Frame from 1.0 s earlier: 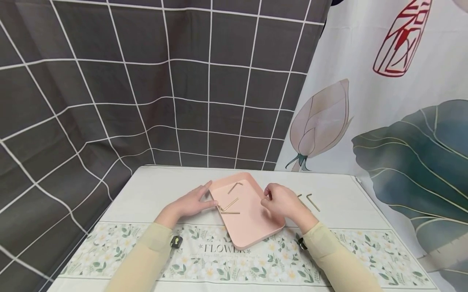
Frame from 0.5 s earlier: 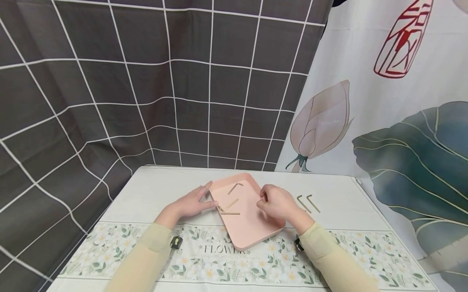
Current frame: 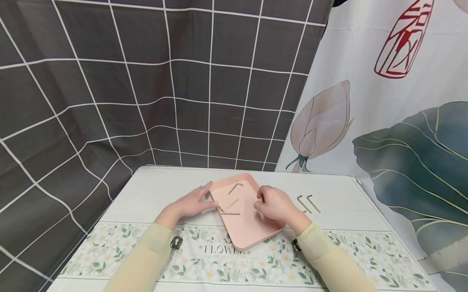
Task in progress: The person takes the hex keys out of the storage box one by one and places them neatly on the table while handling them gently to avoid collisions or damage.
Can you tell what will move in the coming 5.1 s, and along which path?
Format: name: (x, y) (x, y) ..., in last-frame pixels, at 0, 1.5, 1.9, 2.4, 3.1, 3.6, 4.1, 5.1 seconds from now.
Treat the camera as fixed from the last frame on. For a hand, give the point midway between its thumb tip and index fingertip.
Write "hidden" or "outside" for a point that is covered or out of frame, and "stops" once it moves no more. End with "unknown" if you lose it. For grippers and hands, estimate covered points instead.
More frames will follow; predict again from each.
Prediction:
right hand: (262, 202) (261, 205) (259, 205) (254, 206) (248, 208) (243, 210) (240, 215) (238, 217)

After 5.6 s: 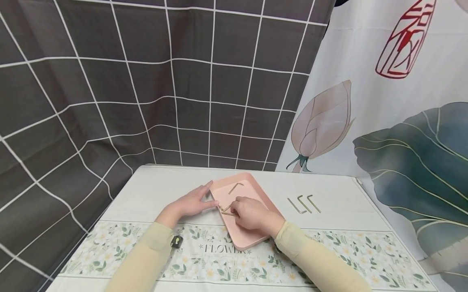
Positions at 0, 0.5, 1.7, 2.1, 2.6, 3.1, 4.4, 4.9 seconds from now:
gold L-shaped hex key: (229, 214) (229, 215) (232, 218) (234, 216) (235, 215) (236, 213) (248, 206) (253, 204)
right hand: (237, 216) (235, 217) (243, 223) (245, 223) (245, 222) (246, 221) (260, 214) (264, 212)

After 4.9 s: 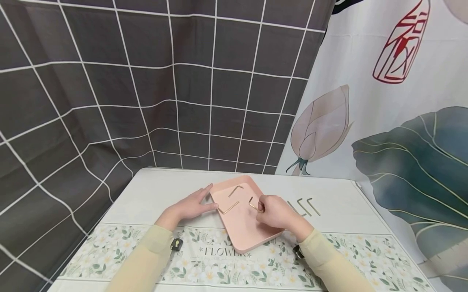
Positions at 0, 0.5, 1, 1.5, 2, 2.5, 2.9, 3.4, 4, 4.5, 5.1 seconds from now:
gold L-shaped hex key: (253, 206) (258, 206) (262, 204) (264, 204) (267, 202) (269, 201) (273, 202) (273, 203) (273, 203) (274, 202) (279, 200)
right hand: (264, 215) (270, 213) (274, 213) (275, 212) (278, 210) (280, 210) (283, 210) (284, 211) (284, 211) (285, 211) (290, 209)

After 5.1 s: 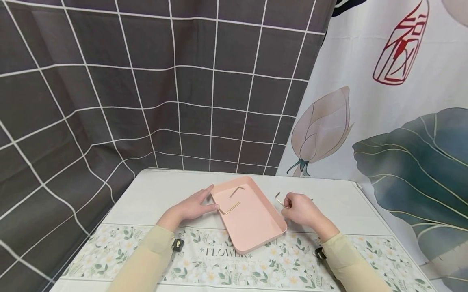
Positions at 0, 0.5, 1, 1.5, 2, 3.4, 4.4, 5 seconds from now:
gold L-shaped hex key: (279, 201) (286, 199) (294, 198) (301, 196) (310, 195) (322, 200) (323, 203) (322, 206)
right hand: (290, 210) (296, 208) (304, 207) (310, 205) (318, 203) (332, 209) (332, 213) (332, 215)

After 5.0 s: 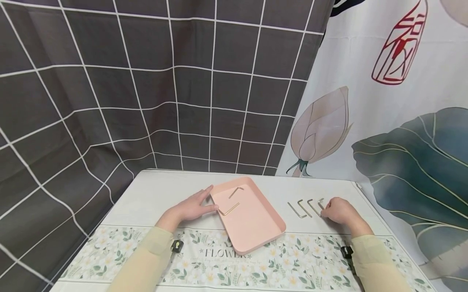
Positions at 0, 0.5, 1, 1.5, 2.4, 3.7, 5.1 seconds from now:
right hand: (332, 215) (332, 214) (330, 207) (322, 203) (308, 203) (301, 207) (290, 210)

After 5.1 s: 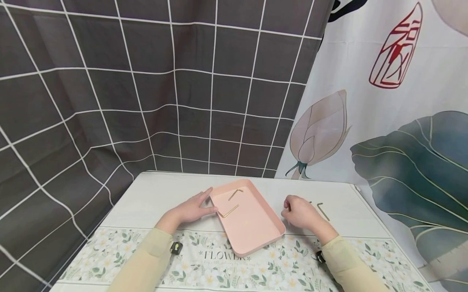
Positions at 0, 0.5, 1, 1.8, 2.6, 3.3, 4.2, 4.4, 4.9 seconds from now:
right hand: (290, 212) (285, 211) (278, 210) (273, 211) (268, 211) (263, 212) (262, 214) (262, 218) (260, 218)

